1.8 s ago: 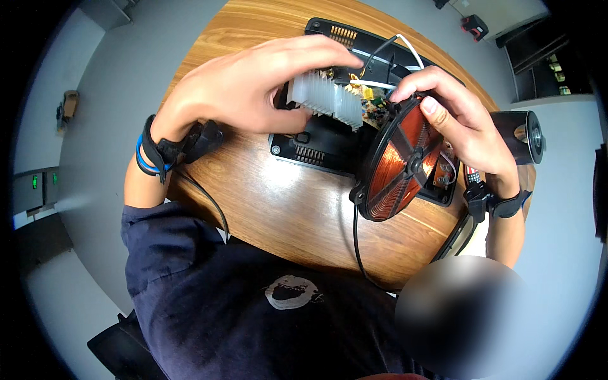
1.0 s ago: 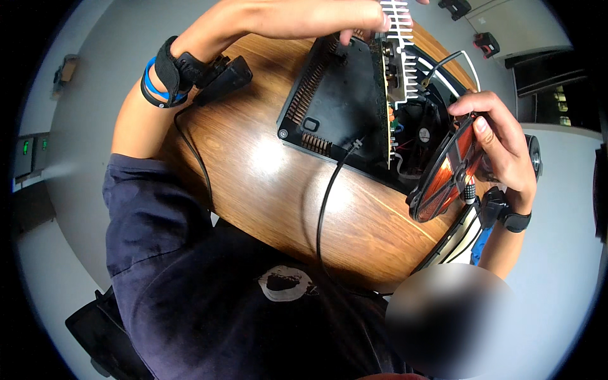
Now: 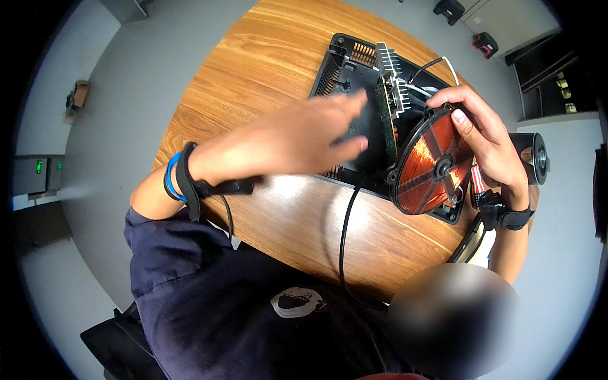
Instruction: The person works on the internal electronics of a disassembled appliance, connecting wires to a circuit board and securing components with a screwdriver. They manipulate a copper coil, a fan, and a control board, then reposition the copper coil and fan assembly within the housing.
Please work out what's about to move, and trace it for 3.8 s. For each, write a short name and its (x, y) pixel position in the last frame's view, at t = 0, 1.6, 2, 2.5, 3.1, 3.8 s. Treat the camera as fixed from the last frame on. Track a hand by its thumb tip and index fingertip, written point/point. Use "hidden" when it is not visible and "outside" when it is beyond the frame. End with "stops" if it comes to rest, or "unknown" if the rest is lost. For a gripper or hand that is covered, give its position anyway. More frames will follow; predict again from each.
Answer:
round copper induction coil: (435, 162) (453, 150) (440, 153) (431, 157) stops
green circuit board with heatsink: (389, 104) (405, 92) (401, 91) (391, 107) stops
black power cord with plug: (343, 275) (358, 236) (378, 229) (369, 244) (360, 264) (408, 277)
left hand: (358, 144)/(359, 96) (336, 106)/(342, 93) (332, 88)/(337, 78) (329, 109)/(335, 100) (324, 116)/(323, 104) (381, 191)/(377, 173)
right hand: (451, 112)/(431, 105) (476, 104)/(459, 92) (457, 112)/(442, 102) (441, 114)/(429, 106) (491, 192)/(493, 163) (494, 234)/(498, 228)

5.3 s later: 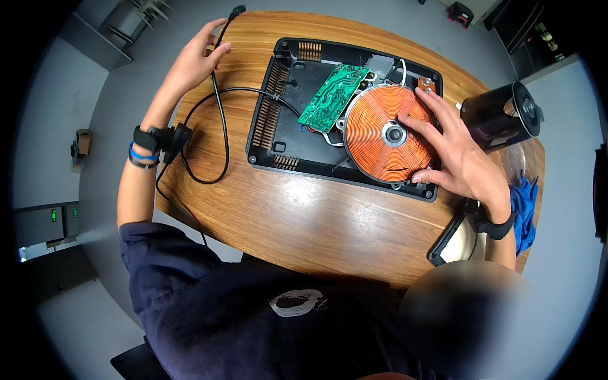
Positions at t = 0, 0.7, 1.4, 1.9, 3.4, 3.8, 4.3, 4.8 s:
round copper induction coil: (392, 134) (389, 134) (387, 133) (393, 133) (394, 74) (389, 73) (395, 59) (362, 63)
green circuit board with heatsink: (336, 96) (336, 96) (344, 89) (344, 90) (322, 91) (320, 96) (330, 83) (319, 99)
black power cord with plug: (207, 181) (196, 168) (187, 112) stops
left hand: (228, 43)/(226, 20) (247, 57)/(254, 36) (318, 142)/(356, 86) (319, 127)/(355, 79) (325, 97)/(317, 89) (312, 128)/(323, 76) (306, 111)/(341, 83) (308, 145)/(303, 107)
right hand: (413, 180)/(404, 118) (418, 183)/(403, 120) (412, 184)/(373, 119) (423, 183)/(375, 123) (410, 131)/(412, 27) (404, 130)/(408, 25) (418, 107)/(426, 20) (366, 102)/(374, 14)

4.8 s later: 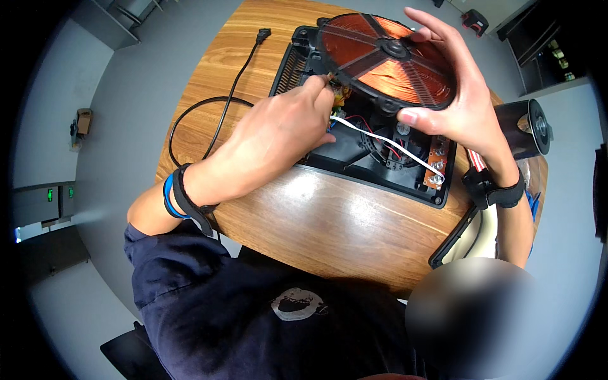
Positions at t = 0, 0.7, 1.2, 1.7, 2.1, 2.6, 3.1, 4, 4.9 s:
round copper induction coil: (388, 61) (368, 79) (363, 82) (379, 100) (385, 110) (391, 99) (405, 102) (421, 150) (398, 156)
green circuit board with heatsink: (337, 93) (333, 120) (330, 118) (328, 97) (333, 98) (337, 97) (341, 92) (365, 76) (361, 90)
black power cord with plug: (172, 152) (182, 123) (193, 178) (193, 171) (195, 138) (190, 83) (191, 84) (191, 114) (213, 38)
left hand: (322, 138)/(320, 100) (279, 134)/(293, 118) (273, 107)/(287, 69) (259, 120)/(274, 107) (262, 99)/(265, 88) (298, 134)/(303, 122) (284, 125)/(286, 116) (255, 45)/(260, 38) (303, 53)/(315, 37)
right hand: (389, 100)/(404, 14) (383, 137)/(370, 47) (385, 133)/(361, 75) (400, 155)/(378, 100) (404, 166)/(386, 111) (406, 156)/(391, 97) (419, 165)/(408, 94) (433, 218)/(430, 147) (412, 215)/(399, 161)

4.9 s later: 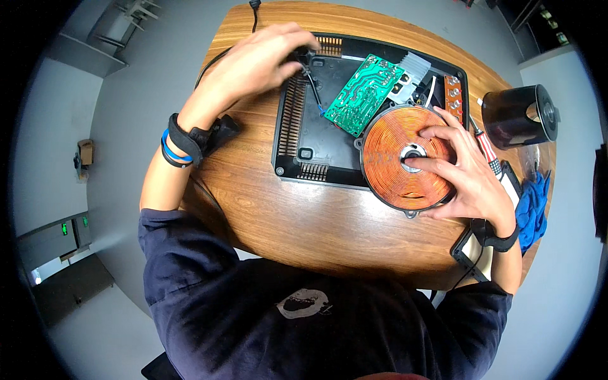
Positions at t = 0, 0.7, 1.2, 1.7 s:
round copper induction coil: (411, 157) (413, 158) (421, 146) (416, 153)
green circuit board with heatsink: (367, 93) (365, 87) (352, 74) (338, 91)
black power cord with plug: (207, 68) (195, 84) stops
left hand: (302, 62)/(311, 43) (351, 74)/(362, 32) (327, 72)/(319, 22) (305, 95)/(300, 52)
right hand: (430, 212)/(413, 164) (430, 213)/(415, 164) (437, 213)/(427, 154) (437, 213)/(422, 156)

